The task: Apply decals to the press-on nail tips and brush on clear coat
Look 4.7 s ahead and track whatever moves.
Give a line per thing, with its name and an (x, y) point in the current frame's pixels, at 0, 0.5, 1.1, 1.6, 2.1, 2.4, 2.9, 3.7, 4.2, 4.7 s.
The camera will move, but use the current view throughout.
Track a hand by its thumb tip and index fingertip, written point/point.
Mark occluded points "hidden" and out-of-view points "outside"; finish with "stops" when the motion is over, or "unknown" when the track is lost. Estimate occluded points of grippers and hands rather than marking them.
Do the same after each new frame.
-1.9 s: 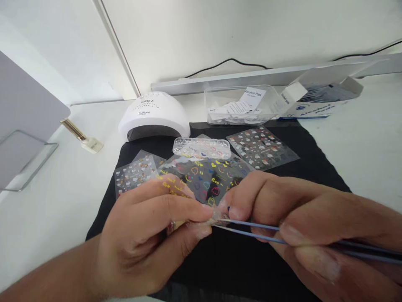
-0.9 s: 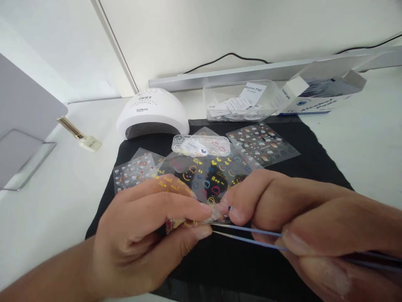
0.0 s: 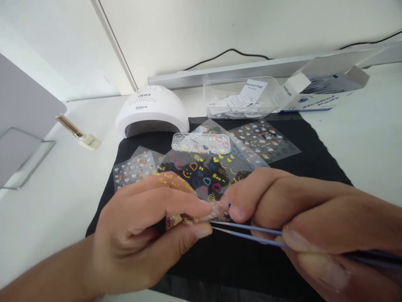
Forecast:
left hand: (208, 220)/(217, 217) (211, 224)/(223, 217) (211, 225)/(220, 215) (211, 223)/(220, 207) (205, 220)/(216, 209) (202, 220)/(218, 209) (203, 220)/(215, 208) (205, 220)/(219, 209) (203, 221)/(217, 210) (199, 214)/(211, 203)

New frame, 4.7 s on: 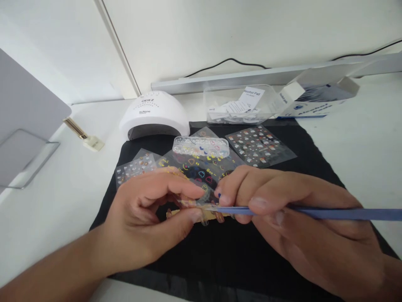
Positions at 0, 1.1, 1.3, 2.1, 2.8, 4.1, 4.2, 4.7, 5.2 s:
blue tweezers: (305, 212) (303, 214) (303, 212) (306, 207) hidden hidden hidden (314, 208) hidden
left hand: (197, 211)/(208, 198) (197, 211)/(210, 198) (197, 212)/(208, 199) (195, 214)/(211, 196) (201, 213)/(208, 181) (202, 212)/(210, 186) (202, 213)/(210, 184) (203, 207)/(204, 190) (204, 206)/(207, 187)
right hand: (273, 221)/(251, 214) (260, 211)/(247, 212) (262, 212)/(249, 210) (274, 205)/(263, 207) (277, 227)/(262, 230) (276, 227)/(259, 221) (275, 225)/(257, 214) (266, 198)/(257, 197) (266, 207)/(251, 205)

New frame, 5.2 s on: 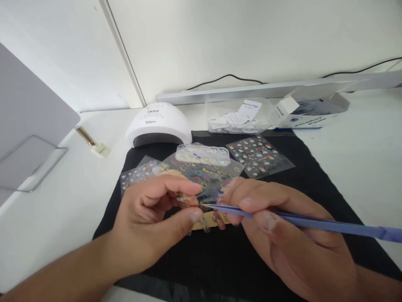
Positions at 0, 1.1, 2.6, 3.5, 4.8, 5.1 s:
blue tweezers: (301, 221) (294, 214) (285, 223) (262, 197) (251, 189) (250, 190)
clear decal sheet with neon doodles: (197, 174) (196, 174) (165, 170) (170, 166) stops
left hand: (205, 211)/(207, 194) (200, 210)/(208, 187) (160, 163)/(161, 156) (206, 243)/(191, 220) (184, 218)/(189, 225) (185, 220)/(188, 229)
right hand: (259, 212)/(245, 210) (251, 206)/(238, 202) (234, 210)/(227, 212) (229, 200)/(223, 203) (217, 196)/(215, 196) (216, 196)/(214, 196)

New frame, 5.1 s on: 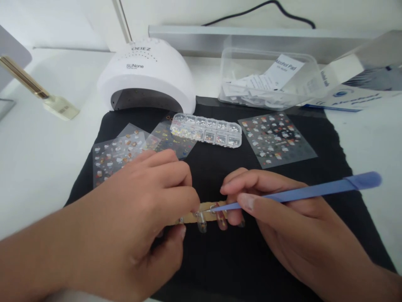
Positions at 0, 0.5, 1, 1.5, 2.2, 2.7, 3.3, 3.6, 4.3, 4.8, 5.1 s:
blue tweezers: (294, 195) (292, 193) (290, 193) (293, 193) (319, 186) (324, 187) (329, 184) (330, 185) (363, 189) hidden hidden
clear decal sheet with neon doodles: (171, 138) (171, 138) (171, 138) (171, 138) (171, 138) (171, 138) (171, 138) (171, 138) (169, 146) (177, 145) (209, 153)
left hand: (179, 220)/(181, 233) (178, 221)/(176, 235) (178, 221)/(178, 235) (178, 221)/(182, 233) (173, 215)/(182, 233) (175, 214)/(208, 227) (189, 202)/(211, 217) (190, 205)/(201, 224) (160, 149)/(163, 122) (180, 154)/(179, 116) (185, 134)/(170, 99)
right hand: (227, 192)/(226, 193) (225, 191)/(225, 193) (227, 192)/(225, 191) (226, 191)/(225, 193) (279, 167)/(290, 186) (282, 166)/(288, 187) (290, 164)/(295, 184) (286, 168)/(293, 187) (309, 171)/(303, 181) (333, 188)/(317, 200) unknown

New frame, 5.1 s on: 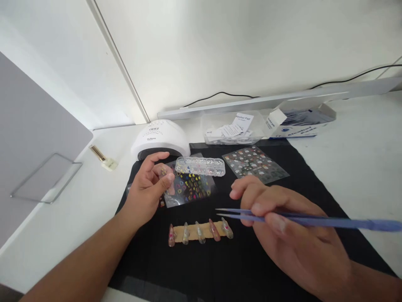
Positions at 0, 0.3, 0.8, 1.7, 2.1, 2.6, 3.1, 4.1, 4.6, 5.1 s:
blue tweezers: (308, 220) (286, 268) (345, 291) (314, 268) (284, 247) (284, 249) (279, 258) (272, 262) (277, 264) (282, 267)
clear decal sheet with neon doodles: (188, 181) (193, 189) (205, 189) (199, 191) (196, 187) (197, 188) (196, 191) (194, 200) (195, 200) (198, 202)
left hand: (175, 173)/(168, 157) (172, 182)/(167, 181) (185, 203)/(181, 191) (182, 206)/(183, 200) (182, 221)/(190, 196) (201, 241)/(208, 210) (198, 241)/(201, 209) (200, 245)/(209, 217) (203, 244)/(211, 230) (205, 247)/(214, 229)
right hand: (264, 211)/(255, 217) (270, 268)/(250, 280) (266, 269)/(254, 280) (256, 243)/(236, 250) (263, 244)/(241, 240) (262, 249)/(244, 246) (249, 251)/(235, 259) (260, 275)/(238, 271) (254, 268)/(236, 268) (262, 273)/(238, 268)

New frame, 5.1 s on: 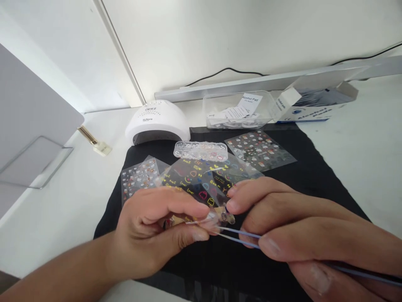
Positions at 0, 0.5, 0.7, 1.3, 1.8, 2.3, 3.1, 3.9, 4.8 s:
blue tweezers: (320, 263) (322, 267) (322, 267) (320, 261) (318, 264) hidden (311, 251) (310, 249) (308, 240)
left hand: (212, 234)/(226, 215) (216, 238)/(226, 225) (218, 239)/(226, 229) (214, 231)/(214, 225) (215, 239)/(213, 226) (218, 256)/(210, 236) (222, 250)/(211, 236) (221, 249)/(211, 236) (225, 239)/(211, 224)
right hand: (288, 267)/(257, 261) (287, 273)/(261, 267) (302, 274)/(264, 270) (304, 273)/(266, 268) unknown

